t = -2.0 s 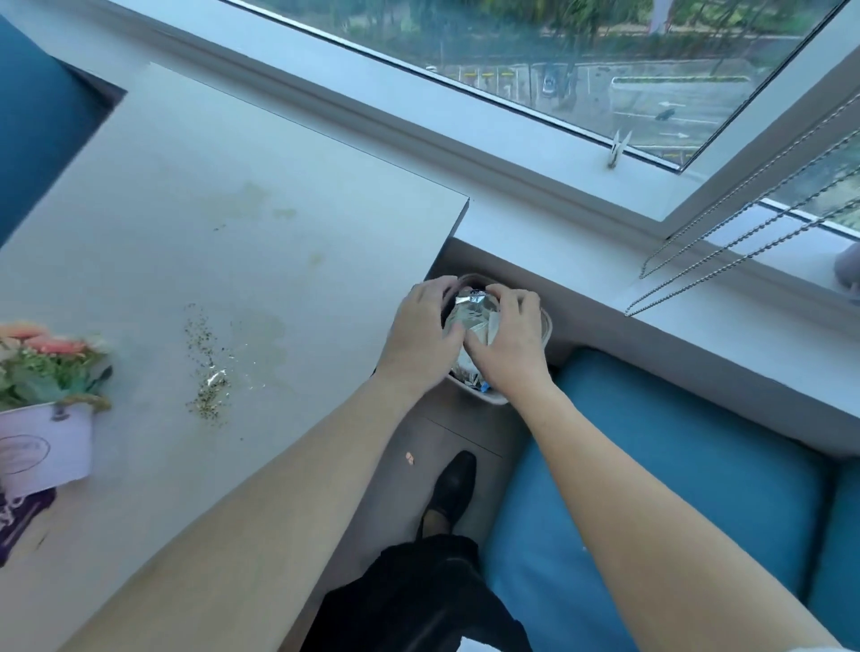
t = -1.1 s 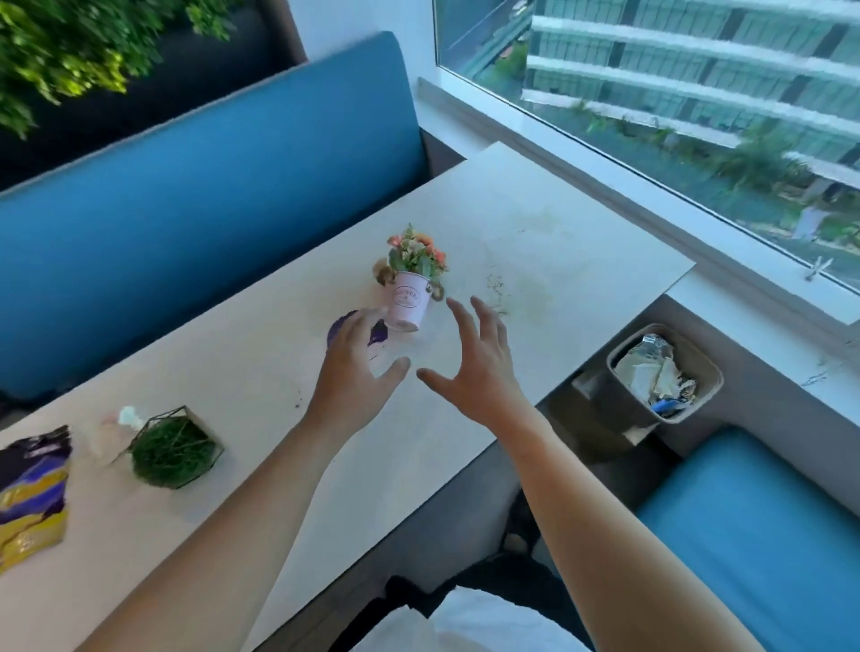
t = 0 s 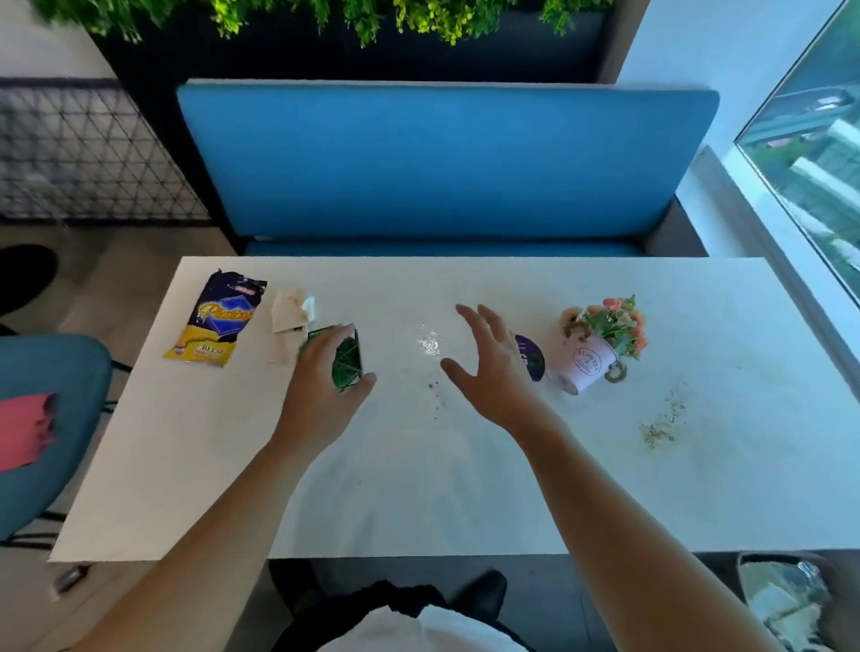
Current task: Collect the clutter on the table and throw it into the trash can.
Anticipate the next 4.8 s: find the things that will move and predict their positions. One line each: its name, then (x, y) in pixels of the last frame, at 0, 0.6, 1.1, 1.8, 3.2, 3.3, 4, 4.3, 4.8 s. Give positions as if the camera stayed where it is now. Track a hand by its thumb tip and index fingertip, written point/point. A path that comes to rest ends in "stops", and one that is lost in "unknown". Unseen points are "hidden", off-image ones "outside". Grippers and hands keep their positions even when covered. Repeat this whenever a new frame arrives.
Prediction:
beige paper napkin: (292, 311) (292, 311) (292, 311) (275, 319) (270, 332) (270, 332) (271, 341) stops
stirrer sticks with crumpled tissue: (289, 347) (289, 347) (278, 346) (262, 345) (236, 370) (230, 371) (197, 362) stops
left hand: (371, 375)/(352, 328) (216, 348)/(211, 313) (197, 351)/(194, 322) (202, 349)/(200, 321) (223, 365)/(232, 362) (223, 364)/(233, 364) (189, 355)/(196, 360) (190, 357)/(190, 353) (190, 352)/(191, 350)
right hand: (446, 361)/(462, 307) (259, 331)/(274, 290) (269, 347)/(289, 327) (270, 351)/(272, 339) (233, 373)/(232, 362) (228, 371)/(226, 365) (269, 334)/(272, 306) (290, 342)/(285, 319) (286, 330)/(280, 312)

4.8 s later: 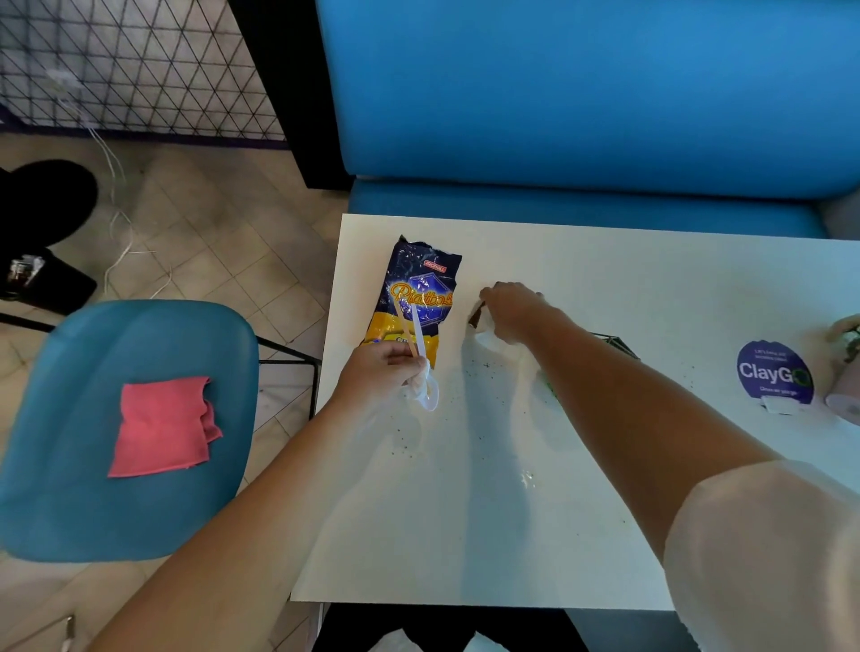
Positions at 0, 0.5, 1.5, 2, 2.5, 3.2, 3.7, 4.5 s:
beige paper napkin: (494, 339) (500, 349) (542, 335) (856, 475) outside outside outside outside
stirrer sticks with crumpled tissue: (422, 366) (425, 368) (464, 373) (749, 453) outside outside outside outside
left hand: (423, 362)/(423, 359) (427, 365)/(427, 365) (469, 372)/(470, 372) (758, 461)/(749, 455) outside outside outside outside
right hand: (508, 328)/(489, 301) (490, 340)/(503, 314) (540, 330)/(548, 314) (851, 467)/(847, 434) outside outside outside outside

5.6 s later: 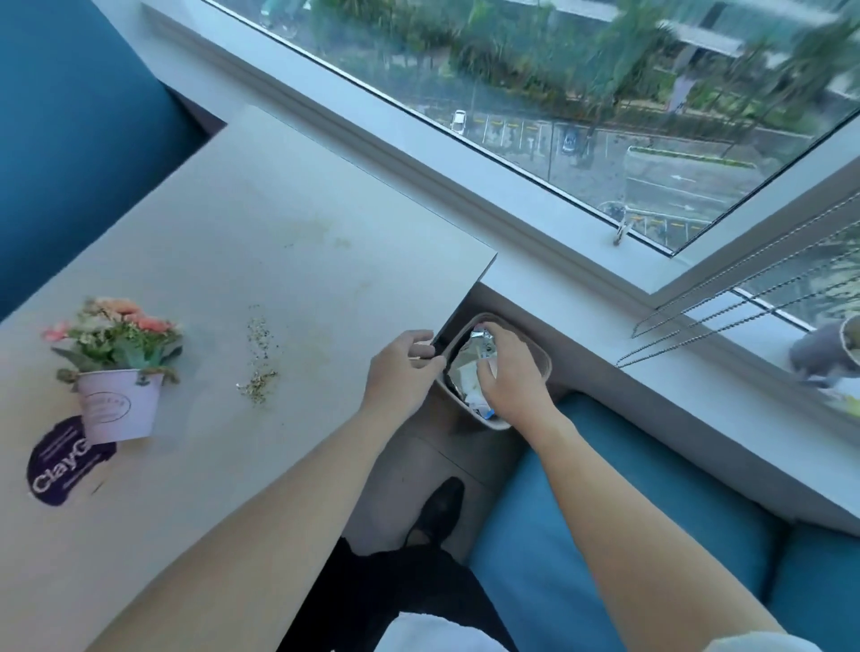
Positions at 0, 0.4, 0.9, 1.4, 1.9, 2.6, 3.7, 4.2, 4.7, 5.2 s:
left hand: (441, 357)/(433, 334) (208, 447)/(190, 410) outside outside outside outside outside outside outside outside
right hand: (483, 360)/(487, 325) (271, 444)/(282, 384) outside outside outside outside outside outside outside outside

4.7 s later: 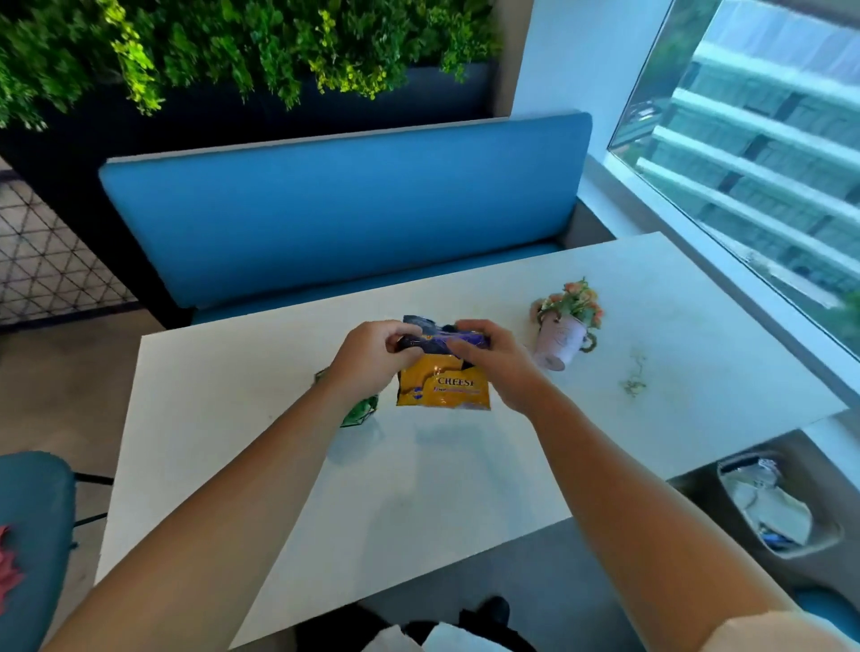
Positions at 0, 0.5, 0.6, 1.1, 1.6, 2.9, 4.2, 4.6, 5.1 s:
blue and yellow chip bag: (442, 366) (537, 354) (545, 359) (586, 344) (650, 381) (818, 512) (727, 531) (720, 531) (754, 524)
left hand: (418, 348)/(422, 329) (521, 329)/(523, 328) (530, 330)/(531, 331) (582, 335)/(584, 327) (638, 371)/(634, 371) (823, 498)/(842, 499) (751, 500)/(748, 503) (741, 505)/(743, 511) (768, 517)/(766, 519)
right hand: (447, 344)/(454, 330) (570, 342)/(577, 349) (579, 354)/(584, 348) (635, 330)/(624, 336) (669, 387)/(665, 383) (852, 526)/(856, 507) (769, 531)/(756, 520) (766, 528)/(755, 520) (799, 539)/(787, 537)

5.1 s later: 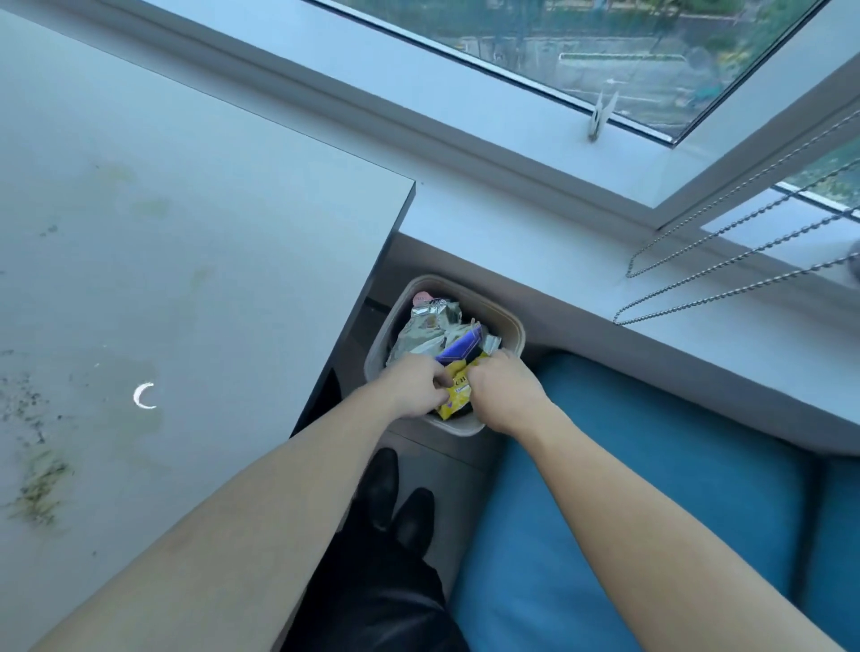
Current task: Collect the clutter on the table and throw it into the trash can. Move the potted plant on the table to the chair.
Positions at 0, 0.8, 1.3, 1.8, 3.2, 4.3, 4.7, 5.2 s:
blue and yellow chip bag: (460, 367) (458, 350) (455, 357) (425, 357) (425, 357) hidden hidden hidden
left hand: (444, 392)/(450, 383) (452, 399)/(436, 414) (443, 384)/(446, 345) (375, 419)/(367, 350) unknown
right hand: (485, 386)/(478, 385) (479, 389)/(476, 393) (493, 391)/(484, 373) (454, 411)/(453, 349) unknown

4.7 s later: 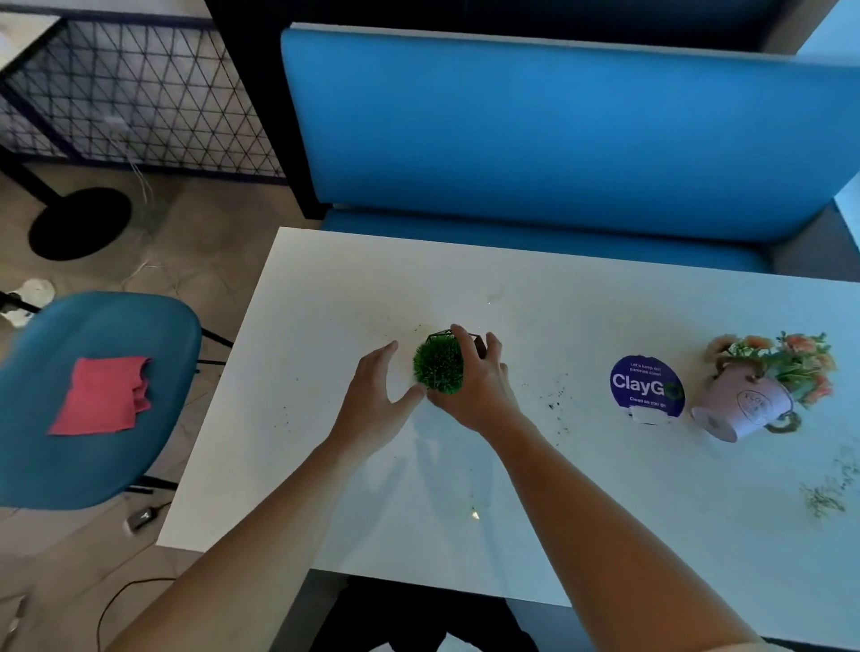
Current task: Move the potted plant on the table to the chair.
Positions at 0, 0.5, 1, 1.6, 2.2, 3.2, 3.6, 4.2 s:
green plant in geometric wire pot: (445, 363) (450, 366) (405, 366) (212, 350) (37, 323) stops
left hand: (422, 382)/(395, 340) (419, 378)/(390, 339) (393, 371)/(374, 334) (171, 385)/(160, 326) outside (32, 341)/outside (16, 319)/outside (270, 342)/(221, 274)
right hand: (424, 395)/(453, 329) (430, 391)/(466, 342) (408, 382)/(432, 337) (182, 365)/(211, 313) (3, 350)/(48, 288) (42, 346)/(53, 282) (81, 332)/(105, 267) (315, 348)/(352, 275)

